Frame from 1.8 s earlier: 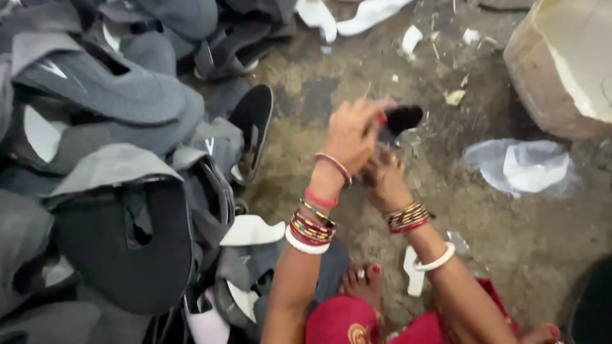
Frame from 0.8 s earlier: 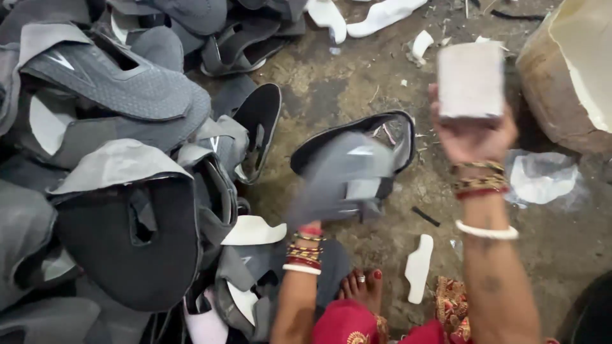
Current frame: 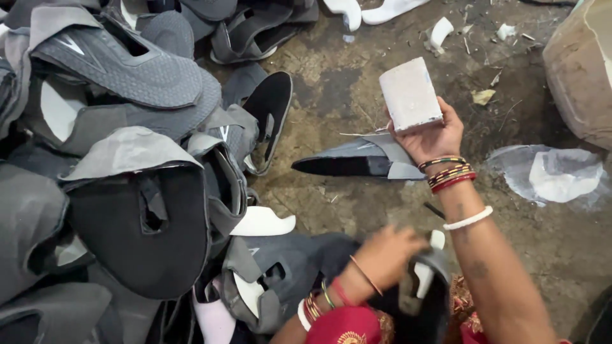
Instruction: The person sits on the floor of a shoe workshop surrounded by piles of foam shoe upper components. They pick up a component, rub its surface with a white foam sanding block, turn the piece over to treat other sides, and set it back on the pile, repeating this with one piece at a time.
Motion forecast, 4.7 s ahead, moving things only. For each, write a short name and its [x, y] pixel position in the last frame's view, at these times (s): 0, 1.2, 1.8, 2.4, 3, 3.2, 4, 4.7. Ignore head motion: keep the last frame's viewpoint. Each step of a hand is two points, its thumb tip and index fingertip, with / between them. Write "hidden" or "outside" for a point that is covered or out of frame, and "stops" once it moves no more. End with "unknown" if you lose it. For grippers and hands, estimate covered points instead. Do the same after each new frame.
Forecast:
white and brown foam block: [411, 96] [394, 164] [417, 163] [441, 145] [486, 173] [494, 170] [375, 97] [393, 113]
gray shoe upper: [361, 160] [361, 162] [367, 160] [373, 158] [368, 154] [369, 139] [360, 150] [367, 149]
left hand: [404, 258]/[422, 243] [367, 176]/[352, 148] [363, 182]/[358, 150] [352, 168]/[356, 147] [351, 159]/[355, 139] [353, 144]/[356, 133] [341, 160]/[348, 142] [353, 169]/[350, 144]
right hand: [442, 98]/[408, 85] [395, 193]/[372, 164] [413, 191]/[403, 165] [432, 170]/[452, 137] [494, 182]/[509, 152] [505, 183]/[521, 150] [371, 131]/[359, 102] [392, 139]/[381, 109]

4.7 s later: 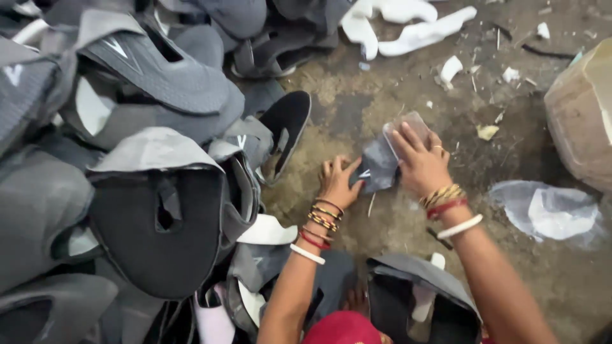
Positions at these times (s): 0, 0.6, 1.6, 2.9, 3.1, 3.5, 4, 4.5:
white and brown foam block: [406, 134] [496, 189] [550, 208] [539, 205] [523, 183] [513, 191] [436, 102] [433, 111]
gray shoe upper: [421, 301] hidden [369, 134] [348, 108] [347, 129] [382, 120] [369, 135] [374, 144]
left hand: [362, 185]/[361, 161] [565, 275]/[588, 243] [347, 162]/[318, 155] [319, 120]/[341, 110] [322, 136]/[338, 127] [372, 97]/[386, 122] [369, 134]/[370, 149] [373, 156]/[373, 135]
right hand: [403, 158]/[395, 129] [510, 201]/[517, 178] [566, 223]/[579, 195] [535, 215]/[553, 195] [531, 202]/[557, 179] [529, 206]/[547, 177] [470, 123]/[447, 98] [450, 124]/[440, 107]

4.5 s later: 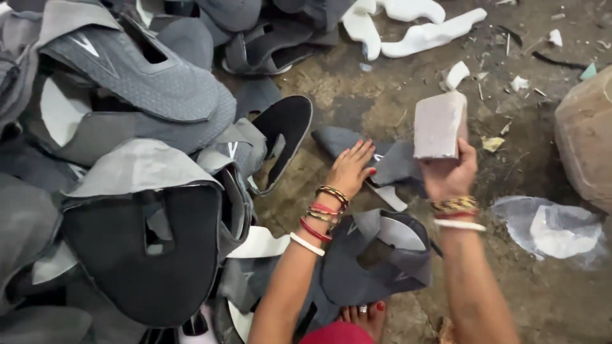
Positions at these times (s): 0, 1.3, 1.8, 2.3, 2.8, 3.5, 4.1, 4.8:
white and brown foam block: [440, 126] [447, 182] [472, 152] [460, 151] [491, 130] [383, 137] [498, 160] [533, 243]
gray shoe upper: [375, 159] [375, 160] [379, 154] [382, 154] [376, 153] [366, 158] [389, 143] [398, 133]
left hand: [371, 167]/[372, 145] [352, 172]/[369, 151] [358, 163]/[370, 147] [363, 160]/[372, 145] [358, 158]/[355, 154] [355, 174]/[365, 163] [355, 180]/[357, 147] [386, 150]/[349, 158]
right hand: [458, 142]/[447, 122] [435, 205]/[434, 177] [450, 184]/[449, 154] [468, 171]/[461, 145] [470, 159]/[489, 122] [389, 163]/[367, 140] [479, 180]/[488, 149] [537, 260]/[549, 232]

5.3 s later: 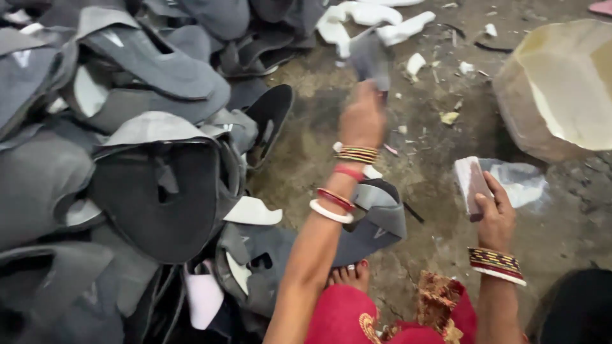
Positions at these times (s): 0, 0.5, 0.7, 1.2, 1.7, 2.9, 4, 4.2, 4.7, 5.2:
white and brown foam block: [473, 187] [474, 185] [474, 180] [471, 174] [483, 178] [542, 181] [411, 171] [416, 156] [378, 176] [359, 160]
gray shoe upper: [368, 222] [368, 222] [368, 222] [372, 209] [372, 159] [376, 120] [429, 134] [427, 136] [352, 167] [349, 159]
white curved foam strip: [369, 171] [369, 171] [351, 152] [236, 96] stops
left hand: [385, 103]/[384, 94] [365, 155]/[380, 137] [330, 146]/[328, 137] [360, 179]/[355, 168] [351, 197]/[353, 175] [395, 126]/[372, 116] [409, 133]/[407, 123] [405, 136]/[410, 125] [335, 168]/[335, 163] [333, 161]/[331, 161]
right hand: [480, 196]/[485, 174] [482, 195]/[487, 172] [483, 194]/[488, 171] [481, 186]/[488, 162] [493, 190]/[498, 166] [520, 199]/[550, 177] [413, 178]/[407, 161] [408, 171]/[405, 146] [366, 193]/[366, 175] [350, 176]/[348, 157]

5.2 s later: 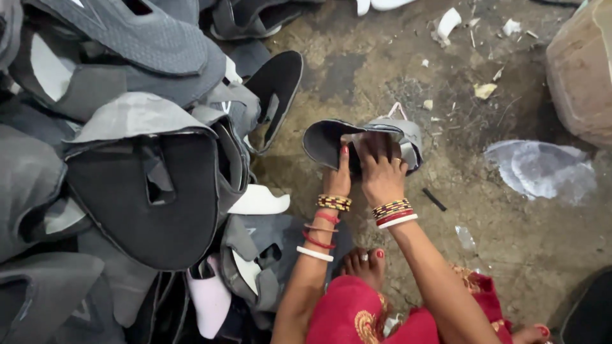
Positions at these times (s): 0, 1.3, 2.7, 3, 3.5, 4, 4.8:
white and brown foam block: [376, 148] [415, 161] [418, 164] [400, 175] [454, 186] [491, 79] [414, 123]
gray shoe upper: [361, 143] [425, 147] [443, 111] [433, 121] [439, 128] [408, 156] [365, 157]
left hand: [345, 149]/[343, 146] [395, 159]/[406, 138] [434, 113]/[433, 92] [424, 129]/[425, 106] [418, 139]/[424, 111] [361, 175]/[360, 152] [374, 177]/[377, 158]
right hand: [364, 166]/[363, 145] [402, 181]/[398, 155] [402, 183]/[399, 158] [388, 194]/[386, 173] [474, 200]/[463, 164] [527, 95]/[485, 71] [425, 135]/[423, 106]

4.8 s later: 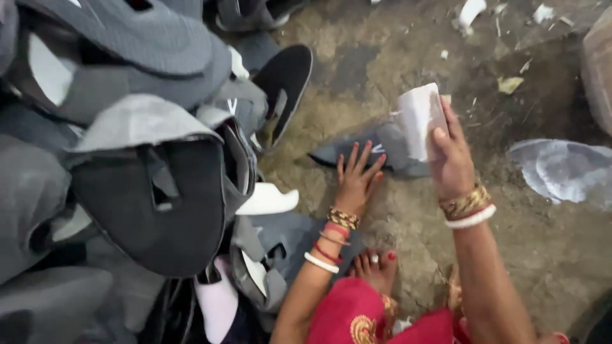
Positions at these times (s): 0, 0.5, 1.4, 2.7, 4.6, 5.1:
white and brown foam block: [424, 121] [397, 127] [470, 164] [389, 156] hidden outside
gray shoe upper: [371, 155] [372, 155] [379, 150] [384, 139] hidden hidden
gray shoe upper: [282, 94] [282, 94] [282, 94] [282, 94] [316, 106] [394, 117]
left hand: [380, 176]/[384, 156] [374, 172]/[378, 155] [368, 154]/[369, 144] [362, 156]/[366, 145] [305, 75]/[308, 64] [367, 96]/[367, 88]
right hand: [434, 134]/[433, 103] [385, 151]/[383, 122] [472, 172]/[491, 148] [391, 178]/[379, 153] unknown

